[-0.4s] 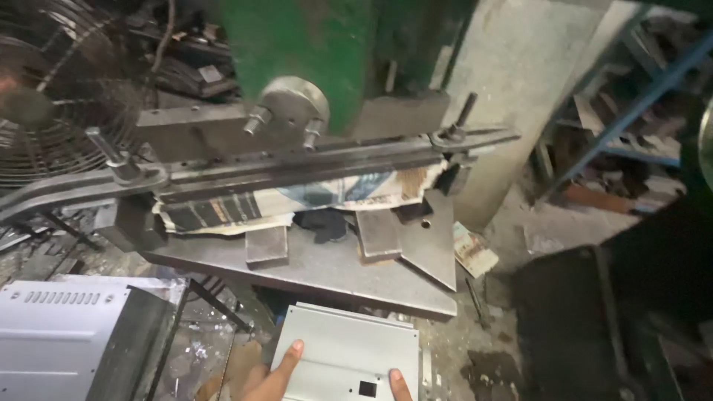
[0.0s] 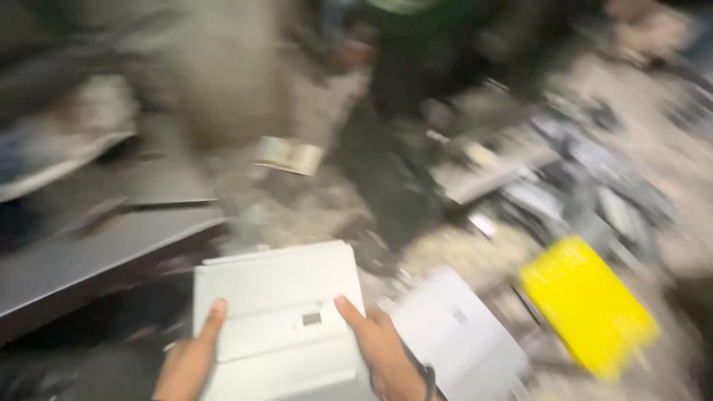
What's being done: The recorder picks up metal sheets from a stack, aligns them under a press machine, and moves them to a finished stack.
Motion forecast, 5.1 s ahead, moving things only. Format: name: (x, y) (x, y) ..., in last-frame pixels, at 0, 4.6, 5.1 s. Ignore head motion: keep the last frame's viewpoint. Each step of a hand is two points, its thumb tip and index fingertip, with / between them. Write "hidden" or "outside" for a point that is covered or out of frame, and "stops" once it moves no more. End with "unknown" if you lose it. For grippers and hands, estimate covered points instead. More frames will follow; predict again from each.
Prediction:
left hand: (226, 311)/(222, 348) outside outside

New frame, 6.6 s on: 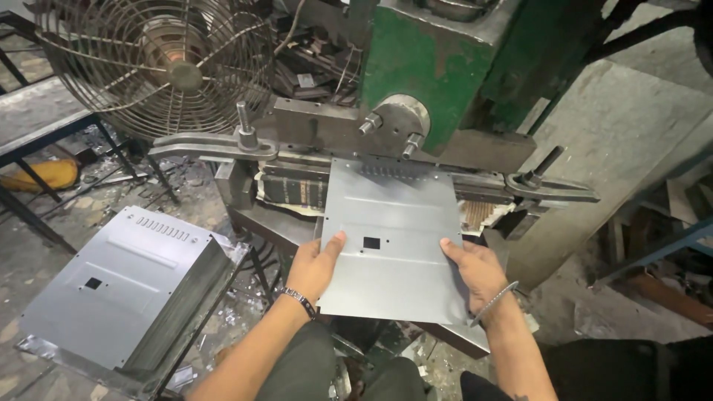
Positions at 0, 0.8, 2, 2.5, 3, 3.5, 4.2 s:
grey vented metal sheet: (392, 242) (395, 237) (312, 312) (400, 239) (402, 237) (402, 237) (387, 266)
left hand: (341, 235)/(348, 248) (346, 237)/(347, 235) (388, 342)/(373, 308) (349, 214)/(348, 233) (351, 210)/(355, 218) (350, 210)/(349, 221) (339, 254)/(339, 248)
right hand: (445, 241)/(436, 246) (448, 240)/(440, 240) (369, 359)/(363, 334) (458, 247)/(441, 247) (454, 245)/(440, 250) (453, 244)/(440, 249) (439, 292)/(431, 287)

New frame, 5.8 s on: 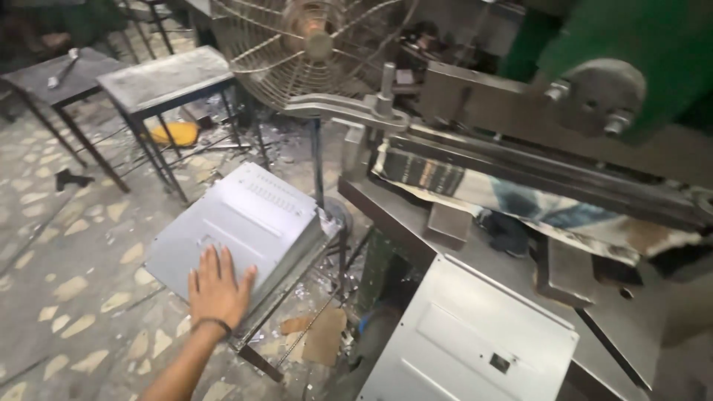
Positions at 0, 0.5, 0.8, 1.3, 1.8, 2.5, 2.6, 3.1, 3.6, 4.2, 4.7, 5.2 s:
grey vented metal sheet: (231, 237) (221, 293) (233, 305) (551, 243) (569, 248) (540, 245) (532, 259) (426, 303) (515, 284) (542, 250) (540, 250) (522, 266)
left hand: (253, 269)/(223, 247) (192, 289)/(149, 290) (178, 316)/(170, 320) (472, 210)/(477, 215) (489, 216)/(484, 221) (467, 231)/(463, 222) (448, 244)/(448, 236) (477, 353)/(439, 290) (482, 230)/(449, 168) (479, 196)/(480, 206) (481, 193)/(483, 202) (464, 231)/(458, 218)

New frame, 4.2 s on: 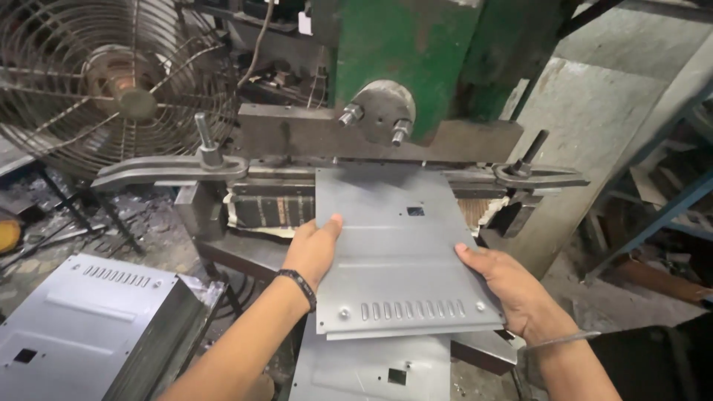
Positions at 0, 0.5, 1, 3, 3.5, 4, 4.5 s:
grey vented metal sheet: (396, 250) (397, 250) (391, 266) (392, 342) stops
grey vented metal sheet: (61, 343) (61, 343) (61, 343) outside outside (282, 330) (395, 250)
left hand: (337, 216)/(345, 224) (339, 213)/(347, 219) (337, 252)/(331, 240) outside outside (197, 362)/(213, 354) (345, 248)/(347, 267)
right hand: (460, 246)/(444, 263) (462, 244)/(445, 259) (456, 283)/(454, 278) unknown

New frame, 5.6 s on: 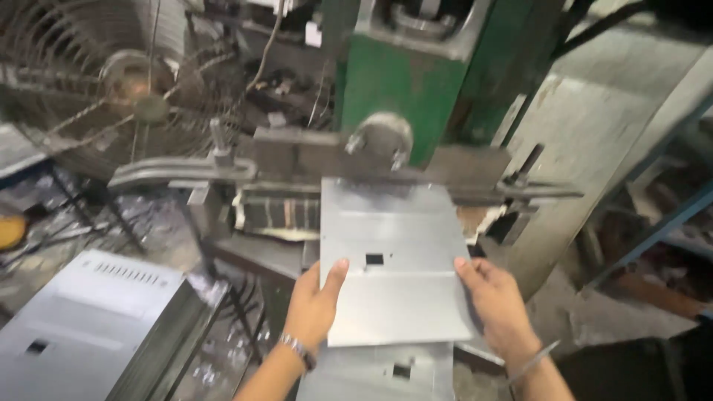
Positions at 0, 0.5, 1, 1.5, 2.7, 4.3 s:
grey vented metal sheet: (393, 261) (361, 351) (286, 336) (390, 262) (388, 262) (371, 380)
left hand: (345, 265)/(346, 270) (285, 284)/(274, 308) (402, 389)/(382, 346) (336, 245)/(342, 247) (331, 243)/(339, 242) (310, 382)/(307, 371)
right hand: (461, 264)/(454, 275) (453, 384)/(440, 365) outside/(370, 375) (457, 276)/(440, 277) (452, 274)/(436, 274) unknown

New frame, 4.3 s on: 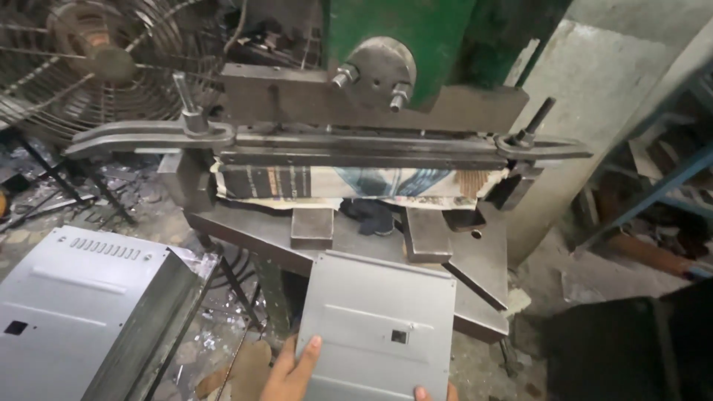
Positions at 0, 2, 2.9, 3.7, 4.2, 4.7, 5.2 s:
grey vented metal sheet: (50, 317) (134, 341) (404, 228) (392, 236) (377, 325) (360, 291) (396, 225)
left hand: (314, 342)/(311, 332) (162, 393)/(165, 368) (345, 218)/(352, 227) (341, 249)/(340, 241) (360, 279)/(328, 268) (369, 290)/(342, 229) (334, 193)/(342, 199)

